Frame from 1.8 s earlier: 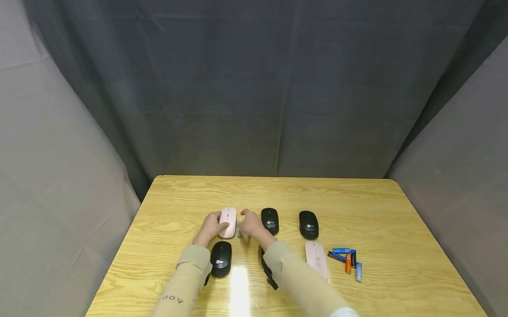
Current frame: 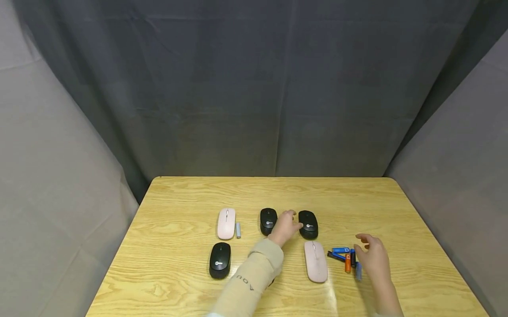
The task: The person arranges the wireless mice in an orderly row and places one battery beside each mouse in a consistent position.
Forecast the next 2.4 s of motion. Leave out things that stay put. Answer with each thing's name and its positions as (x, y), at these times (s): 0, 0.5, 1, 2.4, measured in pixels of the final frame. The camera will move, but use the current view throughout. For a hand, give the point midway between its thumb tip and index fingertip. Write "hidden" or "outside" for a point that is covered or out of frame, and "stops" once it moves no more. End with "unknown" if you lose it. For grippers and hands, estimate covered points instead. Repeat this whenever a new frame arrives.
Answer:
light blue battery: (358, 271) (358, 271) (359, 265) (336, 216)
right hand: (361, 239) (365, 256) (363, 259) (342, 211)

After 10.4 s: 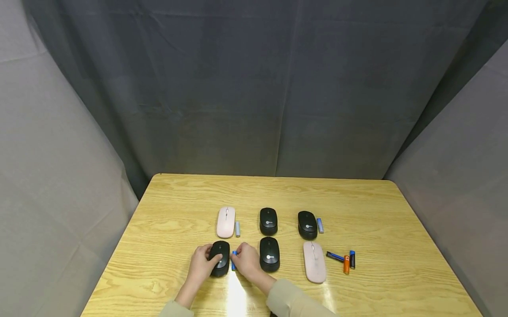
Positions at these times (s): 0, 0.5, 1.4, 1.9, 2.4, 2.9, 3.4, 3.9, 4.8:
black and blue battery: (335, 256) (335, 256) (335, 256) (335, 256) (335, 256) (335, 256) (330, 255) (330, 254) (331, 235)
left hand: (226, 247) (226, 247) (228, 243) (252, 241) (289, 243) (310, 253) (314, 258) stops
right hand: (242, 252) (242, 252) (253, 234) (291, 221) (326, 221) (337, 233) (333, 247) (332, 250) (334, 233)

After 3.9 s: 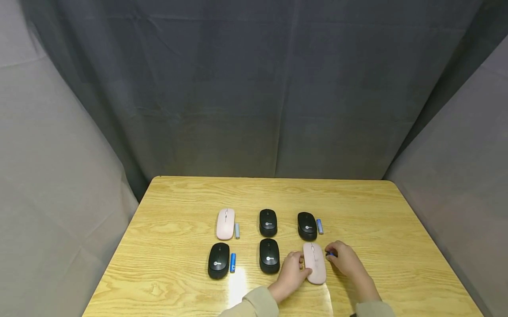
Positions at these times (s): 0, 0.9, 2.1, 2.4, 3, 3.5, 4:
black and blue battery: (330, 255) (331, 237) (328, 264) stops
left hand: (314, 260) (314, 261) (314, 261) (314, 261) (314, 260) (314, 260) (302, 231)
right hand: (332, 251) (334, 234) (333, 251) (333, 252) (333, 253) (333, 251) (340, 232)

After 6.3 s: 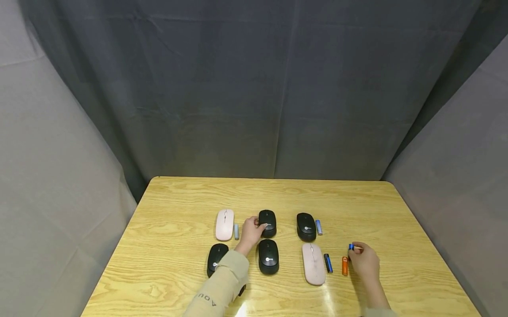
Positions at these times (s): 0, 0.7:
black battery with blue tip: (351, 249) (317, 216)
right hand: (356, 245) (323, 212)

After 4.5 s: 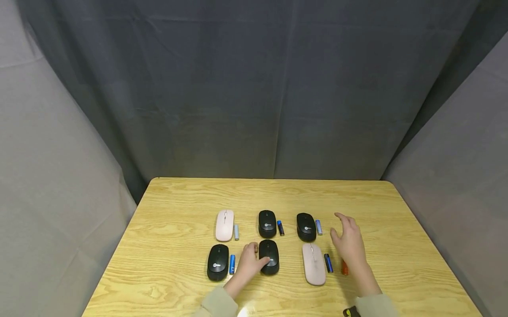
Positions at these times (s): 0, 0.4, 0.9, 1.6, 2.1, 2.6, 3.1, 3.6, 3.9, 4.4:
orange battery: (344, 267) (344, 267) (344, 267) (345, 261) (345, 260) (341, 242) (310, 236) (289, 243) (285, 250) (282, 256)
right hand: (339, 220) (354, 235) (354, 251) (349, 257) (349, 256) (344, 239) (315, 233) (296, 241) (290, 247) (289, 254)

